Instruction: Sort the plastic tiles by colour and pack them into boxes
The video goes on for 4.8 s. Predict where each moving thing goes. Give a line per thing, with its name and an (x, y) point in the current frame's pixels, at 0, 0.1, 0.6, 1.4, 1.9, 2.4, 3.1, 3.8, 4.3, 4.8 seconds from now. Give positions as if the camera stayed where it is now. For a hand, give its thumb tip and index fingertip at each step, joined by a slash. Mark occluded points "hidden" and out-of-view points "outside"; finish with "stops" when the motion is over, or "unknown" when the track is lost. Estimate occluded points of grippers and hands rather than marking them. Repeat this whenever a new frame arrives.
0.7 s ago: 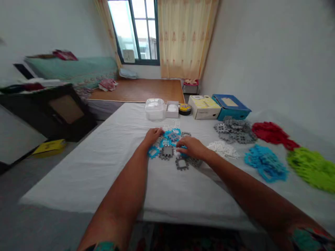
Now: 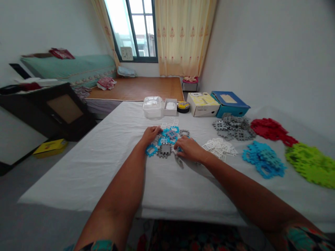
grey square frame tile: (178, 160) (171, 166) stops
grey solid square tile: (195, 158) (195, 158) (195, 158) (195, 158) (188, 156) (199, 135) (216, 127) hidden hidden hidden
grey square frame tile: (184, 133) (184, 133) (184, 133) (184, 133) (184, 133) (184, 133) (184, 133) (183, 133) (216, 120) hidden
left hand: (161, 127)/(162, 132) (161, 127)/(163, 132) (162, 126)/(163, 132) (162, 126)/(163, 132) (162, 126)/(162, 132) (162, 127)/(162, 132) (162, 127)/(162, 132) (161, 127)/(163, 132) (161, 127)/(162, 132) (143, 119)/(148, 121)
right hand: (177, 154)/(175, 150) (177, 153)/(175, 151) (180, 158)/(177, 153) (210, 133)/(209, 134) (191, 159)/(187, 148) (202, 134)/(198, 130) (227, 137)/(221, 134) (183, 136)/(182, 132) (218, 117)/(218, 117) (172, 139)/(170, 134)

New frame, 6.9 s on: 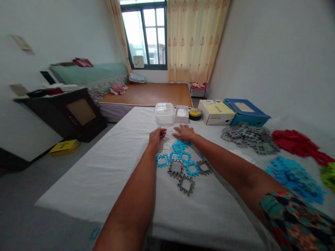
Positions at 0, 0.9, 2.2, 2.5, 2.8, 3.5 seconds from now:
small white frame tile: hidden hidden hidden hidden (184, 139) (202, 139)
left hand: (161, 126)/(165, 130) (165, 126)/(167, 131) (166, 130)/(167, 133) (176, 135)/(173, 138) (178, 138)/(178, 137) (208, 136)/(204, 134)
right hand: (173, 135)/(175, 128) (190, 144)/(190, 140) (296, 166)/(291, 163) (245, 159)/(237, 156) (232, 193)/(230, 196) (230, 215)/(226, 213)

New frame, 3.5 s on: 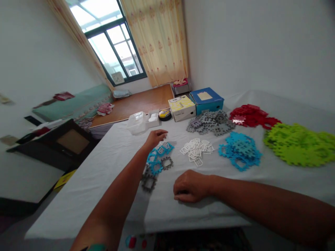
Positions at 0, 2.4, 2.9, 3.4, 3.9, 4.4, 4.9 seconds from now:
small white frame tile: (164, 139) (184, 140) hidden hidden hidden hidden hidden
small white frame tile: hidden hidden hidden hidden (161, 144) (167, 138) (176, 137)
left hand: (167, 135)/(168, 133) (180, 137)/(182, 135) (167, 145)/(168, 141) (165, 145)/(166, 142) (161, 142)/(162, 141) (164, 139)/(167, 136) (175, 134)/(175, 133)
right hand: (178, 200)/(179, 200) (236, 126)/(237, 128) (236, 125)/(237, 128) (236, 125)/(236, 129) (234, 127)/(235, 129) (236, 127)/(232, 129) (236, 125)/(234, 127)

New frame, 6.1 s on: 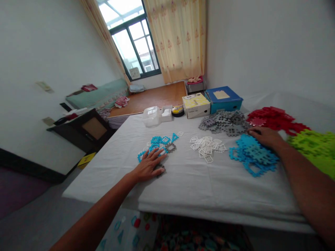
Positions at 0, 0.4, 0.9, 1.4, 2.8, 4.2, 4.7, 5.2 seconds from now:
grey square frame tile: (159, 170) (169, 149) (169, 149) (169, 149) hidden (182, 130) (207, 121) hidden
grey square frame tile: (171, 148) (175, 136) (175, 136) (175, 135) (206, 118) hidden hidden hidden
grey square frame tile: hidden hidden hidden (162, 146) (162, 146) (162, 146) (162, 146) (178, 136)
small white frame tile: (180, 134) (180, 134) (187, 128) (209, 139) hidden hidden hidden hidden
left hand: (163, 171)/(167, 156) (172, 141)/(173, 137) (187, 131)/(186, 131) (203, 140)/(208, 137) (206, 116)/(207, 110) (180, 133)/(180, 136) (208, 116)/(208, 117) (180, 135)/(179, 133)

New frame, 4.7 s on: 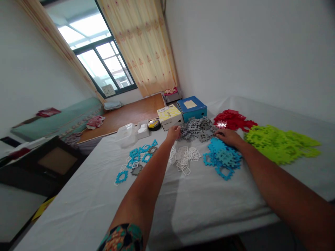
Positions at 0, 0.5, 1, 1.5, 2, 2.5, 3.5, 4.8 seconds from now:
grey solid square tile: hidden hidden hidden hidden hidden (138, 167) (168, 151) hidden
grey square frame tile: (152, 151) (156, 153) (149, 147) (179, 132) hidden hidden hidden hidden
left hand: (182, 127)/(182, 128) (158, 152)/(157, 149) (148, 145)/(150, 143) (181, 129)/(178, 127) (154, 147)/(156, 145) (143, 174)/(144, 168) (166, 150)/(166, 146) (147, 151)/(145, 143)

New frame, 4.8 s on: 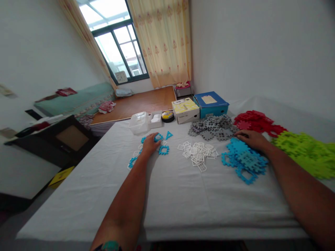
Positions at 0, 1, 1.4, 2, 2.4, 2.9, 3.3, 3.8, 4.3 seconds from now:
blue square frame tile: (158, 137) (246, 145) hidden hidden hidden hidden hidden hidden hidden
blue triangle tile: hidden (155, 138) (155, 138) (155, 138) (157, 141) (155, 140) (154, 139) (226, 143) hidden
left hand: (160, 140)/(158, 133) (243, 148)/(245, 142) (192, 131)/(194, 131) (152, 136)/(152, 134) (157, 141)/(156, 139) (158, 140)/(156, 140) (149, 136)/(149, 136) (222, 136)/(220, 136) (205, 135)/(207, 134)

